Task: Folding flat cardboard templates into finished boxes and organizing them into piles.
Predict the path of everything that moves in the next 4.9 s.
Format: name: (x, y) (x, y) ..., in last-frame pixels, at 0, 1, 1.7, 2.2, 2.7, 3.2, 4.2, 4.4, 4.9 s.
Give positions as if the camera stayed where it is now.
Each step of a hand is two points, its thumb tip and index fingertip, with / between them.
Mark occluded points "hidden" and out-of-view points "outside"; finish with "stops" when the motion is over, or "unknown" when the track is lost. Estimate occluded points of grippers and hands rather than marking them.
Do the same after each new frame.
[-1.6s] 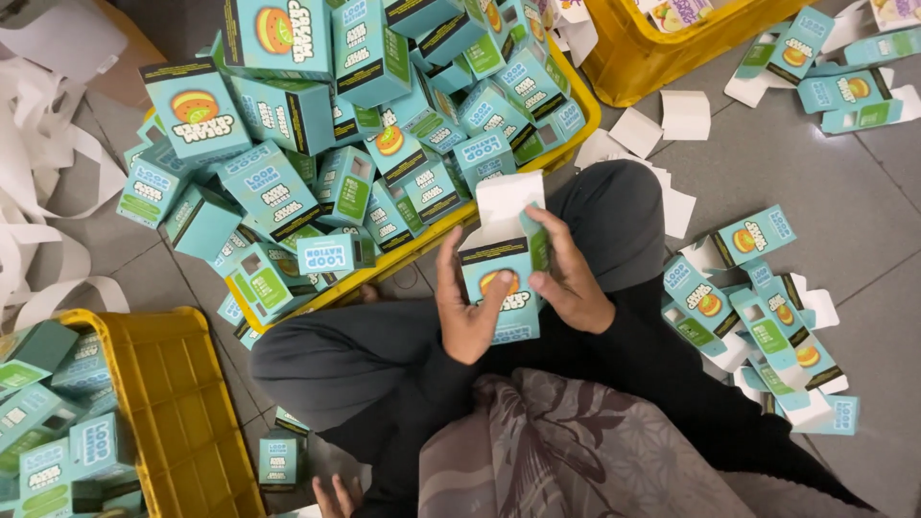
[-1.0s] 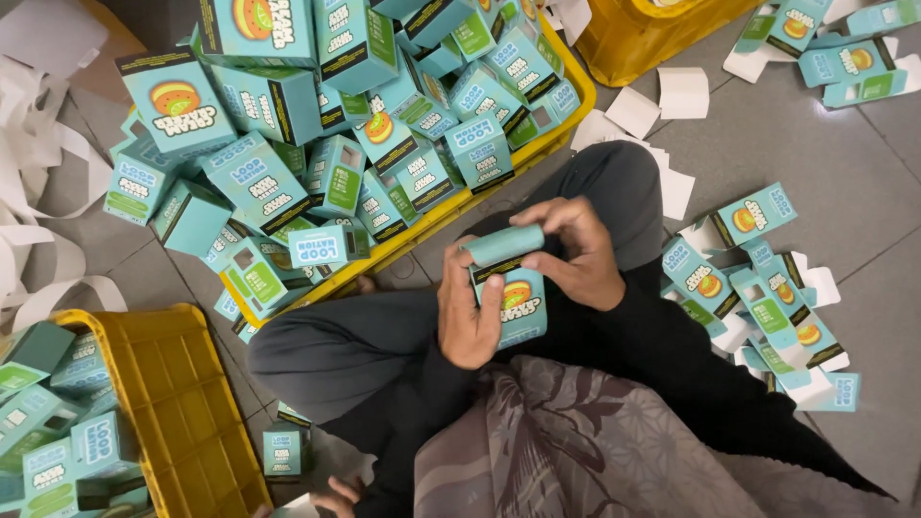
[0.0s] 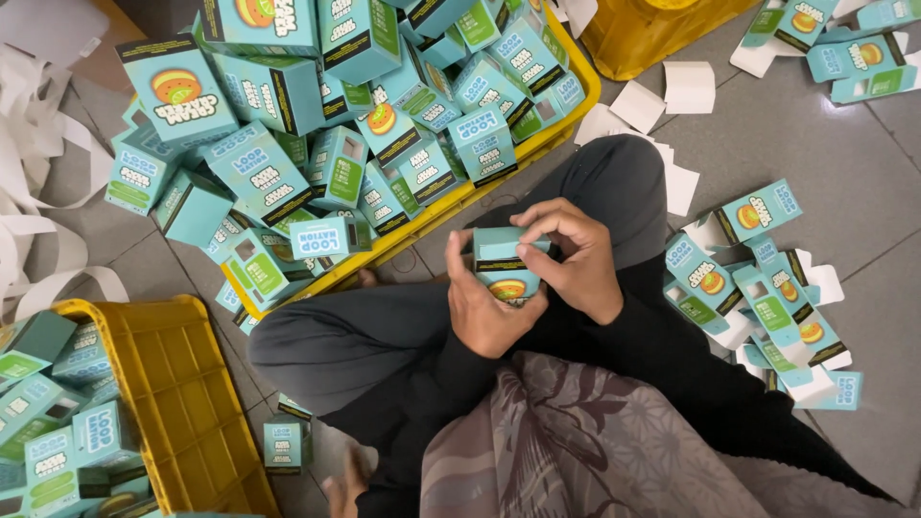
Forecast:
teal burger-print carton: (508, 268) (497, 273) (500, 271) (490, 283) (504, 287) (517, 286) (538, 192) stops
white cardboard insert: (689, 88) (689, 88) (689, 88) (692, 84) (680, 109) (667, 152) (732, 142) (647, 182) (612, 180)
left hand: (540, 282)/(451, 232) (534, 285)/(469, 230) (498, 270)/(466, 232) (468, 260)/(486, 250) (492, 251)/(505, 258) (510, 249)/(516, 255) (517, 154)/(543, 172) (515, 164)/(543, 183) (499, 158)/(528, 174)
right hand: (514, 247)/(522, 240) (532, 246)/(509, 236) (700, 129)/(705, 111) (682, 137)/(689, 94) (653, 148)/(677, 105) (647, 178)/(679, 154) (721, 170)/(718, 142) (625, 220)/(631, 181) (589, 202)/(583, 183)

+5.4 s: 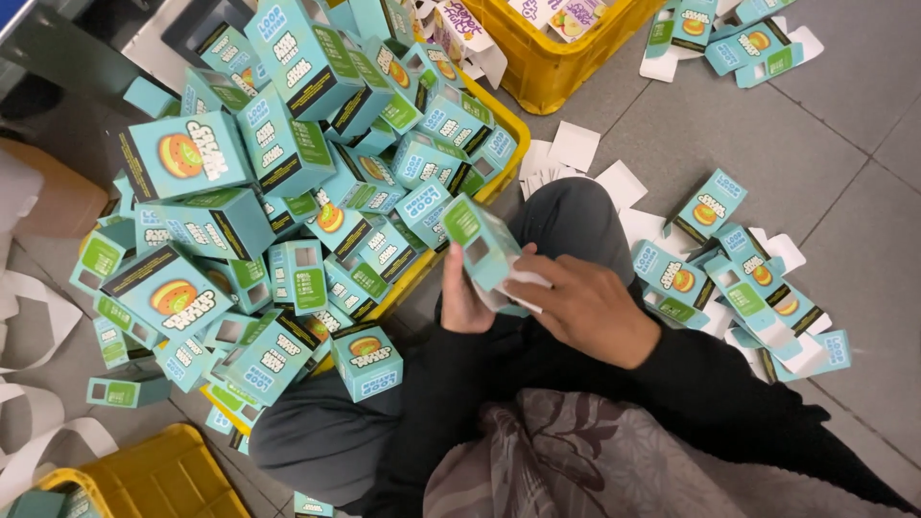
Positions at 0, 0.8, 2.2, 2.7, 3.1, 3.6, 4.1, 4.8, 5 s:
teal burger-print carton: (486, 253) (474, 271) (472, 271) (479, 277) (472, 273) (483, 272) (521, 244) (547, 282) (545, 305)
white cardboard insert: (521, 288) (485, 314) hidden hidden hidden hidden hidden hidden hidden
left hand: (447, 236)/(480, 223) (430, 230)/(485, 231) (443, 230)/(485, 222) (456, 233)/(498, 218) (446, 233)/(489, 216) (445, 234)/(487, 216) (547, 310)/(500, 238) (563, 308)/(512, 254) (554, 314)/(529, 278)
right hand: (527, 287)/(510, 288) (523, 302)/(486, 297) (501, 284)/(495, 283) (499, 276)/(497, 290) (497, 274)/(489, 281) (508, 275)/(507, 286) (541, 256)/(539, 254) (566, 296)/(559, 258) (560, 296)/(562, 287)

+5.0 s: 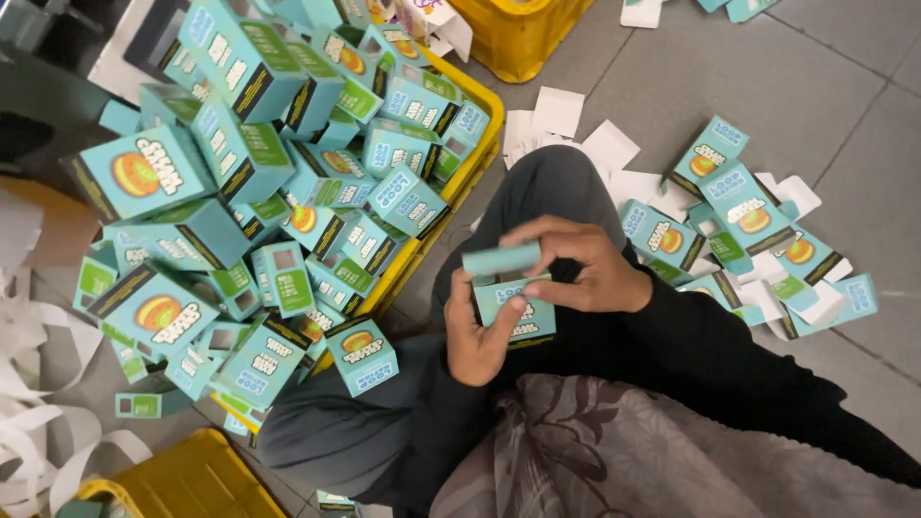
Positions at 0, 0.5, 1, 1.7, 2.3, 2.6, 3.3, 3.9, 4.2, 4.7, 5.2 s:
teal burger-print carton: (511, 295) (503, 277) (502, 280) (489, 288) (484, 289) (490, 291) (504, 296) (513, 290) (496, 287) (496, 287) (511, 290)
left hand: (523, 302)/(495, 268) (542, 297)/(438, 255) (542, 301)/(435, 252) (534, 305)/(443, 248) (520, 304)/(431, 247) (524, 305)/(457, 251) (530, 311)/(443, 259) (546, 313)/(459, 252) (531, 303)/(460, 252) (524, 300)/(454, 267) (525, 317)/(481, 250)
right hand: (522, 285)/(524, 275) (524, 271)/(522, 220) (515, 257)/(504, 247) (516, 265)/(486, 240) (501, 283)/(480, 247) (501, 284)/(488, 255) (501, 286)/(480, 263) (498, 311)/(482, 278) (512, 294)/(502, 254) (514, 288)/(496, 254) (529, 283)/(501, 249)

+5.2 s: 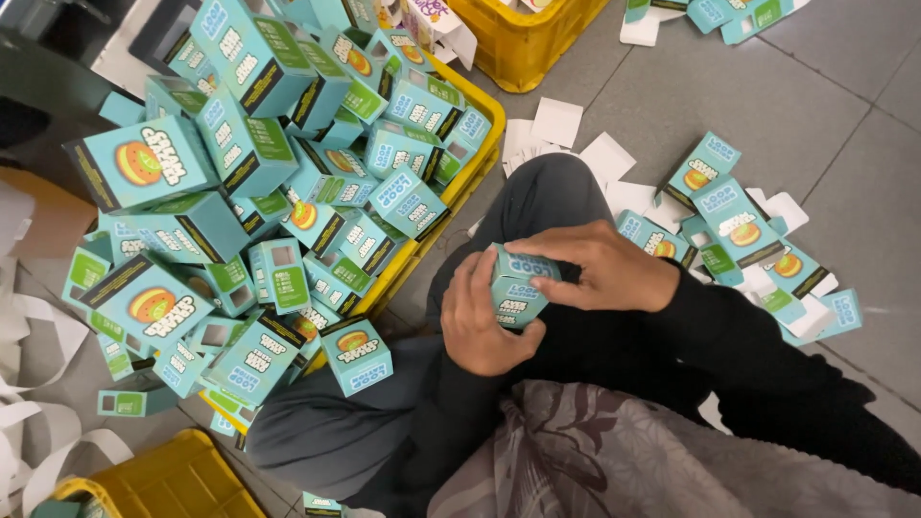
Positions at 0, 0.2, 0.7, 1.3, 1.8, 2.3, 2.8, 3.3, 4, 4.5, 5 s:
teal burger-print carton: (521, 285) (532, 286) (540, 283) (533, 251) (572, 205) (579, 203) (563, 211) (452, 96) outside outside outside
teal burger-print carton: (357, 355) (357, 355) (357, 355) (357, 355) (372, 341) (235, 380) (210, 343) (237, 333) stops
left hand: (531, 314)/(493, 243) (532, 315)/(507, 242) (548, 315)/(517, 243) (487, 342)/(402, 281) (410, 357)/(342, 320) (281, 412)/(175, 398) (231, 342)/(122, 369) (231, 379)/(145, 420) (265, 416)/(213, 437) (269, 410)/(220, 429) (250, 408)/(201, 431)
right hand: (540, 278)/(515, 243) (553, 280)/(517, 239) (560, 284)/(525, 230) (569, 244)/(562, 183) (617, 181)/(593, 170) (626, 178)/(600, 172) (611, 184)/(590, 172) (509, 85)/(506, 63) outside outside outside

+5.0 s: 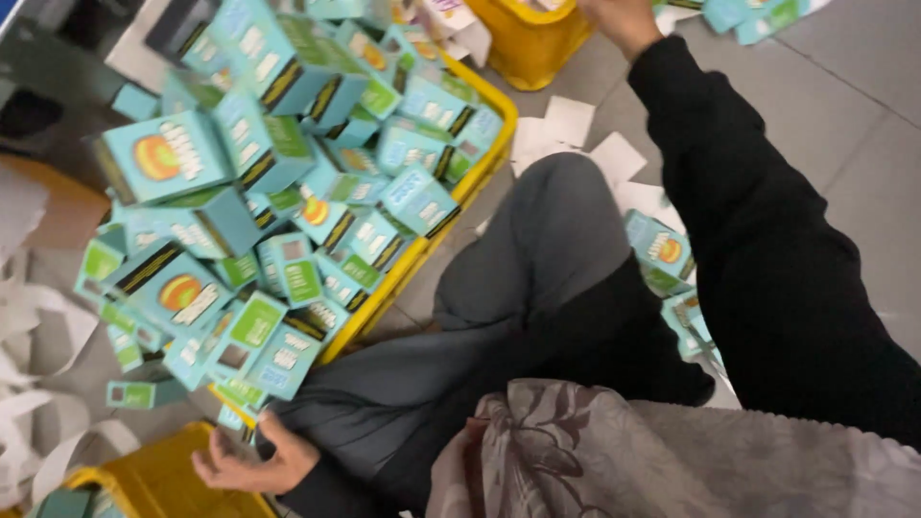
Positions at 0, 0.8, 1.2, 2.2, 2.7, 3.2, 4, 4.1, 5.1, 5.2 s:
teal burger-print carton: outside (349, 11) stops
teal burger-print carton template: (755, 243) (755, 243) (732, 245) (532, 364) (485, 321) (484, 350) (530, 357) (529, 355) (534, 348) (534, 348)
left hand: (260, 415)/(211, 437) (262, 413)/(218, 429) (273, 418)/(217, 444) (545, 344)/(526, 306) (515, 304)/(466, 264) (476, 296)/(440, 258) (549, 322)/(496, 267) (544, 321)/(501, 269) (559, 331)/(486, 258) (559, 330)/(484, 260)
right hand: (584, 4)/outside (745, 189)/(770, 165) (690, 224)/(746, 172) (544, 224)/(495, 194) (501, 291)/(501, 224) (548, 280)/(542, 209) (549, 305)/(552, 225) (547, 306)/(540, 235) (543, 271)/(532, 254) (537, 280)/(531, 259)

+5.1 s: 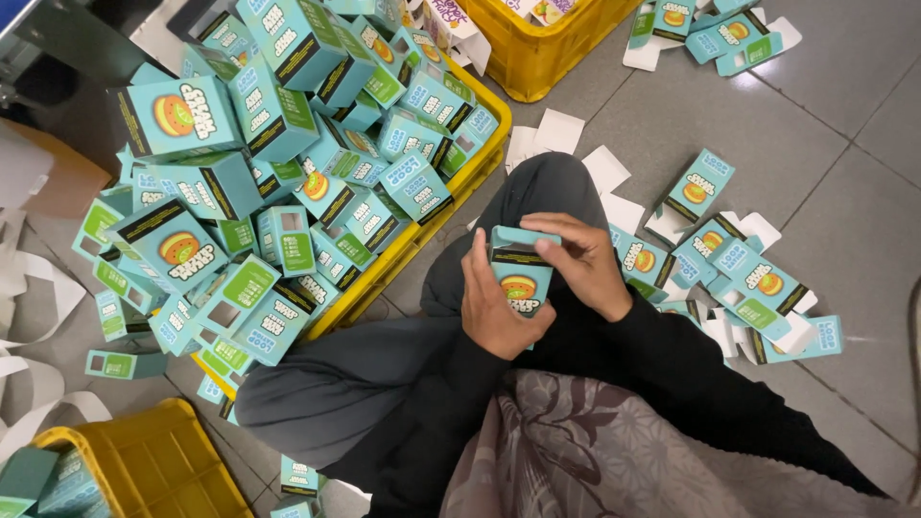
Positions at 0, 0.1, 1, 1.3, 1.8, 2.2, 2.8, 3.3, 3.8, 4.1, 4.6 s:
teal burger-print carton template: (521, 276) (520, 278) (516, 278) (524, 280) (532, 278) (516, 275) (439, 274) (442, 271) (436, 276) (433, 272) (462, 249)
white cardboard insert: (604, 168) (604, 168) (604, 168) (604, 168) (604, 168) (604, 168) (596, 166) (601, 169) (601, 147) (587, 126) (544, 232)
left hand: (543, 304)/(478, 230) (543, 304)/(477, 232) (539, 300)/(470, 235) (546, 305)/(507, 234) (553, 297)/(516, 237) (516, 278)/(480, 233) (412, 264)/(460, 261) (417, 263)/(462, 256) (417, 271)/(458, 261) (409, 268)/(450, 256) (436, 237)/(466, 240)
right hand: (532, 243)/(522, 227) (525, 252)/(520, 232) (533, 250)/(520, 238) (531, 269)/(527, 239) (541, 256)/(537, 244) (630, 158)/(635, 126) (578, 186)/(615, 166) (597, 177)/(621, 167) (598, 159)/(619, 158) (593, 115)/(592, 131) (555, 234)/(543, 218)

